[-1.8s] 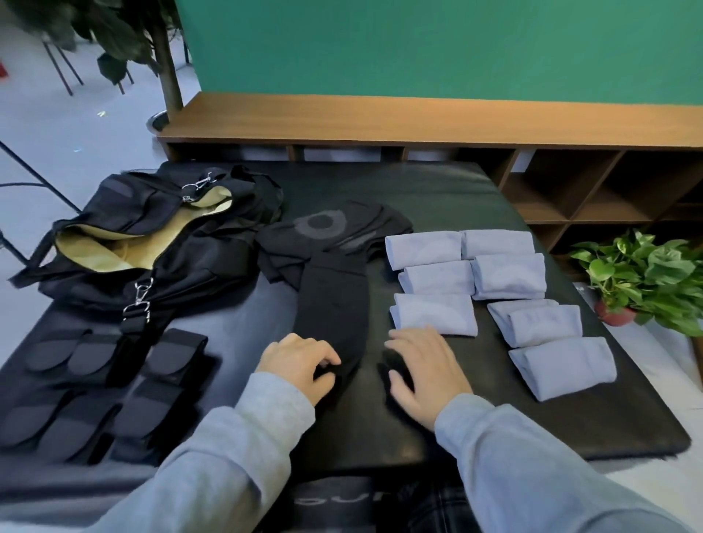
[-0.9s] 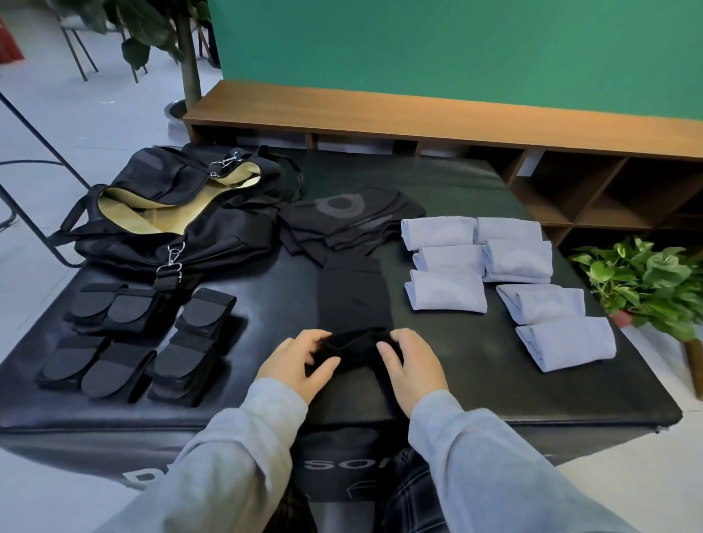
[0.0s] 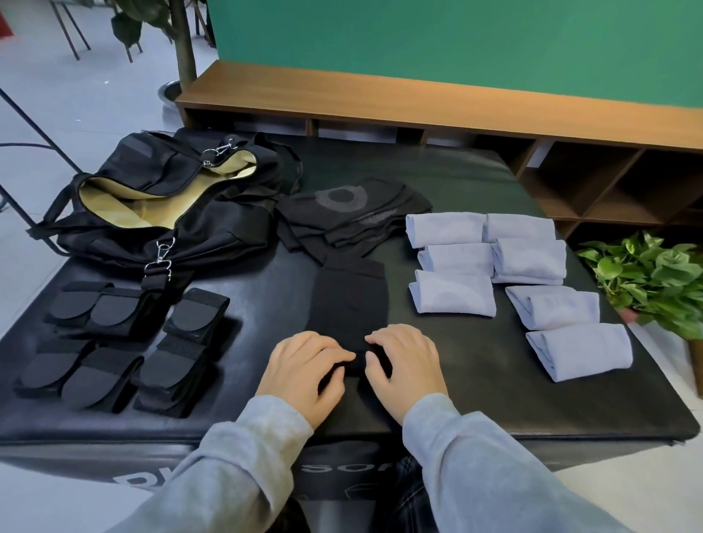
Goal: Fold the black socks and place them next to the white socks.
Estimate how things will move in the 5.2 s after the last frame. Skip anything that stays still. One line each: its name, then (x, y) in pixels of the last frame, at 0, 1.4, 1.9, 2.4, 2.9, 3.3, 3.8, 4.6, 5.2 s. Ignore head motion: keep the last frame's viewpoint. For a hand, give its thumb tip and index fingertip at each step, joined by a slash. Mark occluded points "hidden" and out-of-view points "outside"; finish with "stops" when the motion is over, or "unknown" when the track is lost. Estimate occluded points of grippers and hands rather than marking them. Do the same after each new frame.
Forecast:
black sock: (349, 311) (350, 330) (348, 330) (358, 332) (356, 321) (356, 318) (356, 317) (354, 335) (350, 328)
left hand: (338, 364)/(350, 355) (333, 345)/(320, 318) (368, 405)/(358, 380) (354, 382)/(354, 376) (337, 343)/(326, 322) (322, 350)/(321, 322) (348, 361)/(341, 341) (335, 357)/(335, 352) (323, 326)/(312, 301)
right hand: (371, 352)/(364, 342) (373, 365)/(363, 378) (394, 410)/(371, 374) (392, 392)/(376, 371) (384, 337)/(389, 325) (385, 328)/(392, 324) (382, 350)/(367, 318) (378, 336)/(377, 329) (375, 303)/(385, 316)

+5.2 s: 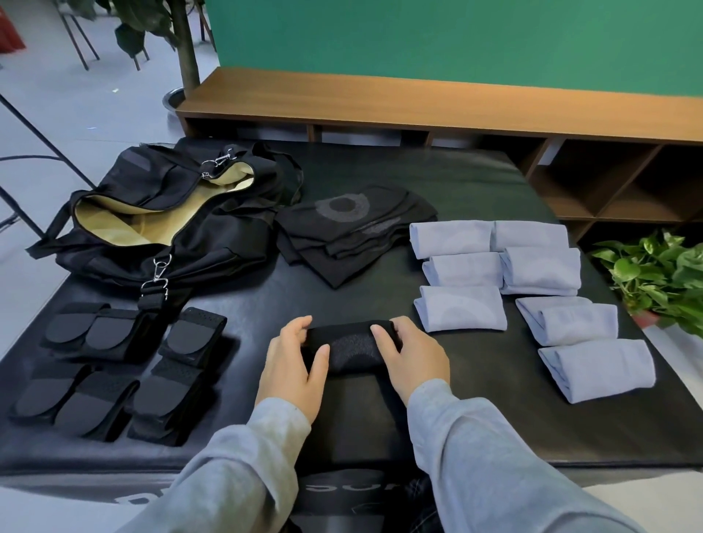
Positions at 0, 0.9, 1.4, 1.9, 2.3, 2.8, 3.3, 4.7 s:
black sock: (350, 347) (364, 353) (464, 353) (477, 338) (483, 323) (488, 319) stops
left hand: (322, 345)/(311, 319) (347, 367)/(351, 350) (445, 406)/(451, 360) (450, 347)/(436, 298) (459, 329)/(446, 291) (433, 294)/(437, 267) (355, 272)/(333, 238) (344, 237)/(324, 209)
right hand: (377, 321)/(388, 332) (377, 371)/(368, 359) (482, 381)/(471, 362) (501, 359)/(490, 327) (477, 338)/(491, 305) (476, 343)/(472, 330) (467, 348)/(455, 333) (465, 350)/(453, 334)

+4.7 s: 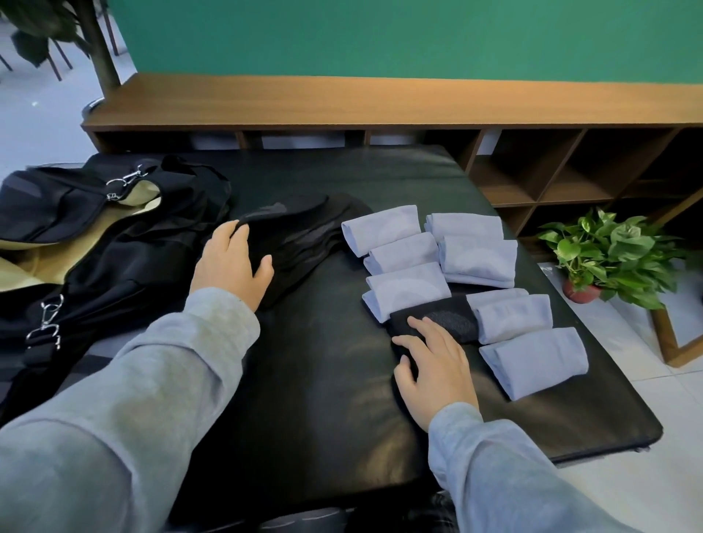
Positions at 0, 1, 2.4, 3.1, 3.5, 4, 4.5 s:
black sock with gray ring: (269, 218) (266, 387) (300, 398) (303, 383) (303, 375) stops
left hand: (266, 254)/(242, 225) (284, 455)/(308, 408) (254, 494)/(314, 469) (284, 475)/(296, 438) (284, 464)/(281, 426) (273, 417)/(259, 394) (273, 420)/(267, 422)
right hand: (406, 360)/(394, 343) (318, 425)/(305, 368) (365, 454)/(326, 427) (336, 452)/(324, 415) (339, 441)/(345, 431) (335, 410)/(338, 396) (343, 419)/(332, 413)

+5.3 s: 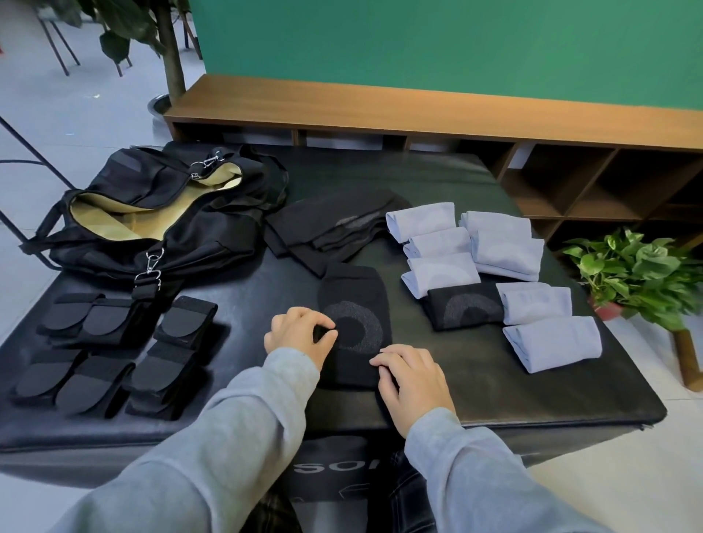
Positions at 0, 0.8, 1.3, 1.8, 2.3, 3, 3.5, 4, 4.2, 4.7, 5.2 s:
black sock with gray ring: (354, 326) (355, 326) (349, 322) (350, 323) (335, 321) (344, 334) (355, 334) (353, 354) (351, 348) (348, 337) (347, 333)
left hand: (332, 325)/(331, 318) (319, 333)/(329, 329) (331, 370)/(330, 362) (340, 375)/(313, 357) (309, 354)/(323, 350) (287, 363)/(305, 340) (343, 400)/(342, 379) (350, 433)/(353, 397) (340, 414)/(345, 388) (326, 361)/(315, 327) (334, 390)/(340, 358)
right hand: (383, 371)/(371, 366) (382, 375)/(372, 367) (381, 388)/(378, 358) (375, 387)/(374, 356) (377, 380)/(375, 329) (377, 383)/(377, 361) (362, 395)/(349, 390) (407, 428)/(377, 393) (405, 414)/(387, 377) (388, 352)/(387, 346) (377, 388)/(368, 353)

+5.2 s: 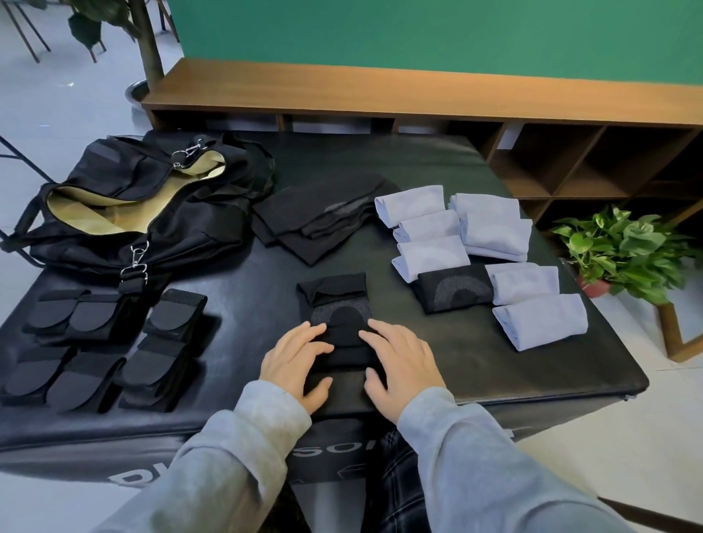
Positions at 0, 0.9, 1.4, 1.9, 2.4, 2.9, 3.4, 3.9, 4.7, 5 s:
black sock with gray ring: (338, 320) (346, 346) (346, 344) (345, 337) (347, 347) (372, 372) (435, 342) (455, 327) stops
left hand: (328, 376)/(332, 345) (311, 356)/(318, 328) (334, 349)/(322, 311) (322, 320)/(314, 301) (315, 330)/(324, 311) (338, 353)/(350, 339) (399, 355)/(417, 333) (380, 345)/(398, 320) (315, 254)/(292, 229) (313, 250)/(289, 233)
right hand: (370, 372)/(361, 339) (372, 366)/(372, 347) (370, 340)/(364, 326) (374, 318)/(374, 311) (371, 325)/(371, 311) (393, 352)/(390, 342) (427, 379)/(423, 349) (419, 370)/(435, 331) (387, 378)/(377, 342) (390, 376)/(379, 342)

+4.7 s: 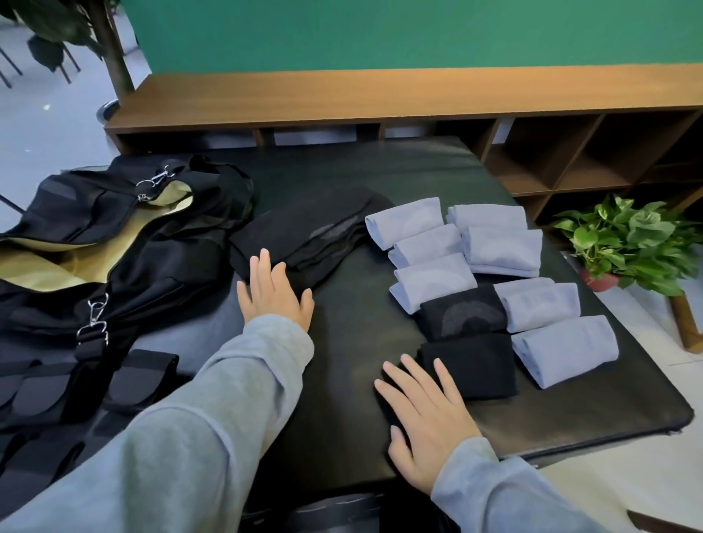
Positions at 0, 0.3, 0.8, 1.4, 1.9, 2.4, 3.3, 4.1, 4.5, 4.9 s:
black sock: (301, 225) (301, 225) (301, 232) (317, 361) (325, 379) (329, 401) (324, 405) (322, 401) (321, 404) (317, 395)
left hand: (302, 288)/(275, 261) (301, 282)/(272, 265) (308, 293)/(282, 266) (353, 460)/(348, 409) (324, 485)/(312, 431) (296, 511)/(312, 462) (284, 457)/(253, 426) (341, 491)/(320, 454) (338, 479)/(295, 468) (271, 472)/(275, 447)
right hand: (394, 434)/(379, 388) (398, 432)/(382, 389) (402, 432)/(385, 399) (364, 448)/(354, 398) (357, 459)/(343, 440) (367, 479)/(350, 455) (365, 452)/(381, 444) (366, 479)/(350, 452) (370, 469)/(360, 427) (350, 447)/(351, 412)

